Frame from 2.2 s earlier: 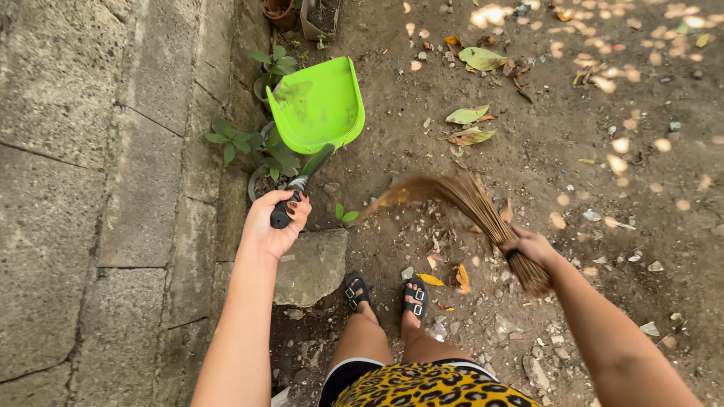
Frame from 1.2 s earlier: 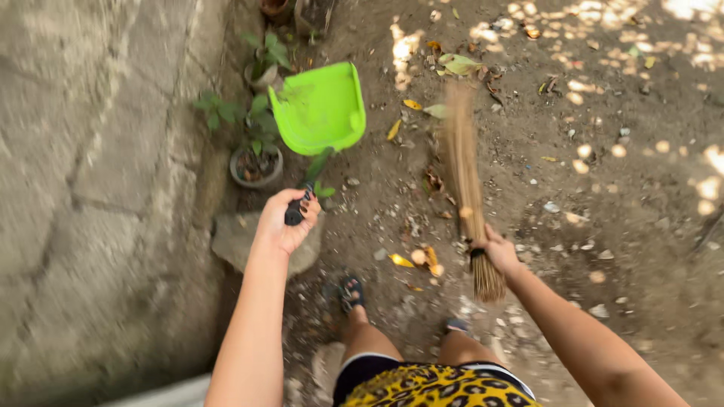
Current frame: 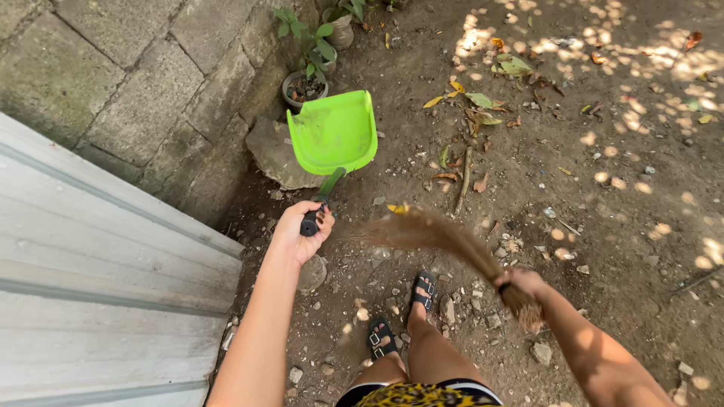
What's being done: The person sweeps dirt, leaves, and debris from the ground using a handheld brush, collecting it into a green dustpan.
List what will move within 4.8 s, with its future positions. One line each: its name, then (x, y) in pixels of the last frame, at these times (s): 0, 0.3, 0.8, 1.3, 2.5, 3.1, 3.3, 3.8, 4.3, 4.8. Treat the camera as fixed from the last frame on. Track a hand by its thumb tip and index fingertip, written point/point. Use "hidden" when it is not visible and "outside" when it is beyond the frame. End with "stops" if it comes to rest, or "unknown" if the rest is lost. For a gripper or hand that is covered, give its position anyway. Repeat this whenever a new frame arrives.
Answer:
green long-handled dustpan: (331, 139) (329, 153) (316, 147) (302, 158) (394, 78) (465, 27) (484, 28) (505, 12) (483, 11) (477, 6)
brown stick broom: (462, 246) (484, 210) (384, 269) (390, 283) (532, 170) (582, 199) (593, 149) (638, 263) (588, 183) (538, 148)
wooden stick: (464, 181) (464, 181) (464, 181) (464, 181) (464, 181) (464, 181) (486, 151) (536, 92) (533, 94) (527, 76)
yellow-brown leaf: (484, 118) (484, 118) (484, 118) (484, 118) (507, 90) (486, 99) stops
left hand: (317, 204)/(321, 211) (314, 212)/(318, 218) (301, 215)/(306, 221) (294, 220)/(299, 226) (372, 141)/(375, 147) (434, 79)/(435, 87) (443, 71)/(444, 81) (463, 61)/(463, 68) (445, 59)/(446, 67) (441, 56)/(442, 63)
right hand: (497, 282)/(503, 269) (488, 256)/(500, 238) (415, 294)/(413, 290) (423, 309)/(420, 300) (529, 202)/(536, 199) (611, 225)/(608, 230) (588, 189)/(602, 177) (706, 296)/(681, 268) (590, 221)/(620, 197) (549, 193)/(554, 182)

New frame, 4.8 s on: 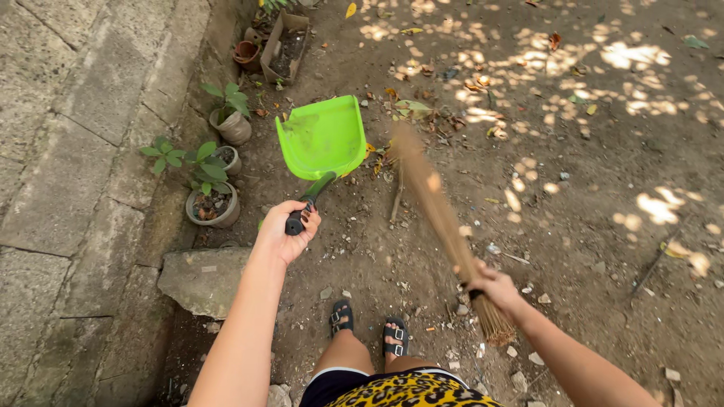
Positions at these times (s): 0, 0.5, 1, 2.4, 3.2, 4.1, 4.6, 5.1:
green long-handled dustpan: (321, 144) (281, 116) (258, 58) (255, 71) (260, 47) outside outside outside
brown stick broom: (447, 232) (452, 189) (366, 175) (436, 122) (396, 102) (382, 73) (304, 75) (277, 49)
wooden stick: (398, 194) (393, 195) (393, 154) stops
pointed light green leaf: (395, 151) (395, 151) (395, 151) (424, 139) stops
yellow-brown leaf: (400, 148) (400, 148) (400, 148) (442, 119) (459, 111) stops
left hand: (302, 203)/(307, 208) (268, 179)/(275, 185) (261, 114)/(265, 119) (252, 127)/(259, 131) (259, 107)/(265, 111) (252, 17)/(258, 20) outside/(233, 1) (210, 9)/(217, 14)
right hand: (471, 282)/(475, 261) (453, 211)/(467, 212) (388, 200)/(387, 196) (426, 153)/(427, 158) (398, 121)/(399, 126) (387, 90)/(387, 96) (320, 85)/(316, 94) (263, 70)/(263, 76)

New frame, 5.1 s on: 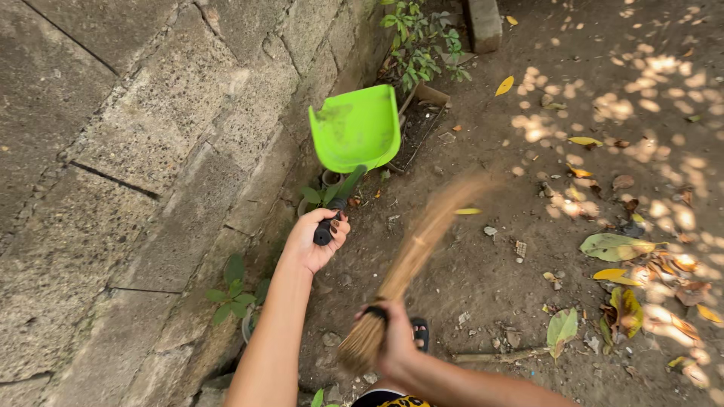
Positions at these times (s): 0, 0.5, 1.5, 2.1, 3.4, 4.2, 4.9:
green long-handled dustpan: (355, 136) (336, 131) (321, 148) (336, 146) (577, 139) (711, 107) (717, 115)
brown stick broom: (409, 266) (373, 248) (356, 261) (387, 250) (696, 338) (631, 270) (564, 288)
pointed light green leaf: (561, 330) (561, 330) (561, 330) (561, 330) (561, 330) (577, 301) (599, 260)
left hand: (332, 211)/(338, 216) (309, 216)/(316, 219) (298, 227)/(305, 230) (308, 224)/(315, 228) (518, 187)/(520, 191) (616, 123)/(612, 130) (623, 118)/(617, 123)
right hand: (379, 306)/(375, 303) (382, 274)/(375, 281) (360, 288)/(358, 297) (390, 279)/(386, 287) (652, 369)/(672, 365) (577, 279)/(604, 281) (538, 278)/(563, 318)

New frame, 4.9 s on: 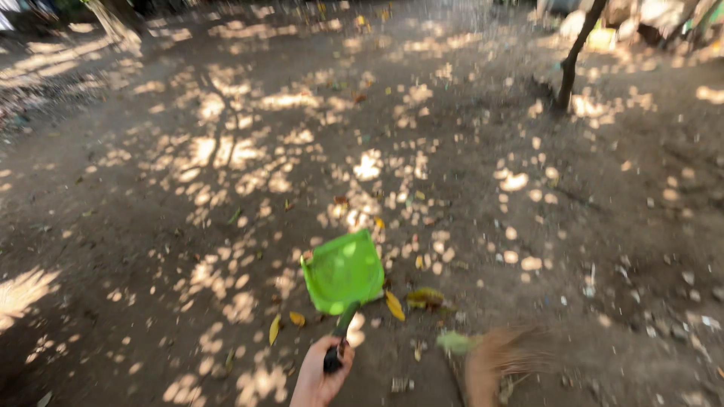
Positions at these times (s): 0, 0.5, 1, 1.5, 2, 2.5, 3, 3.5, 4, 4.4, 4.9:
green long-handled dustpan: (343, 278) (339, 279) (355, 300) (335, 307) (333, 309) (350, 298) (348, 302) (361, 291) (349, 291) (339, 295) (349, 299)
brown stick broom: (489, 367) (450, 327) outside (422, 404) outside (444, 393) outside outside (409, 404) (544, 402) (495, 376)
wooden stick: (455, 376) (455, 376) (455, 376) (455, 376) (455, 376) outside outside stops
pointed light green leaf: (455, 341) (403, 313) (403, 313) hidden hidden hidden hidden hidden hidden hidden hidden
left hand: (337, 338)/(342, 343) (341, 333)/(344, 338) (339, 365)/(346, 366) (325, 374)/(330, 376) (320, 379)/(325, 381) (336, 366)/(342, 367) (340, 366)/(346, 368) (347, 353)/(353, 355) (339, 357)/(343, 361) (325, 363)/(331, 364) (325, 368)/(331, 370)
right hand: (497, 397)/(511, 365) (473, 400)/(476, 364) outside outside outside outside outside outside outside outside outside

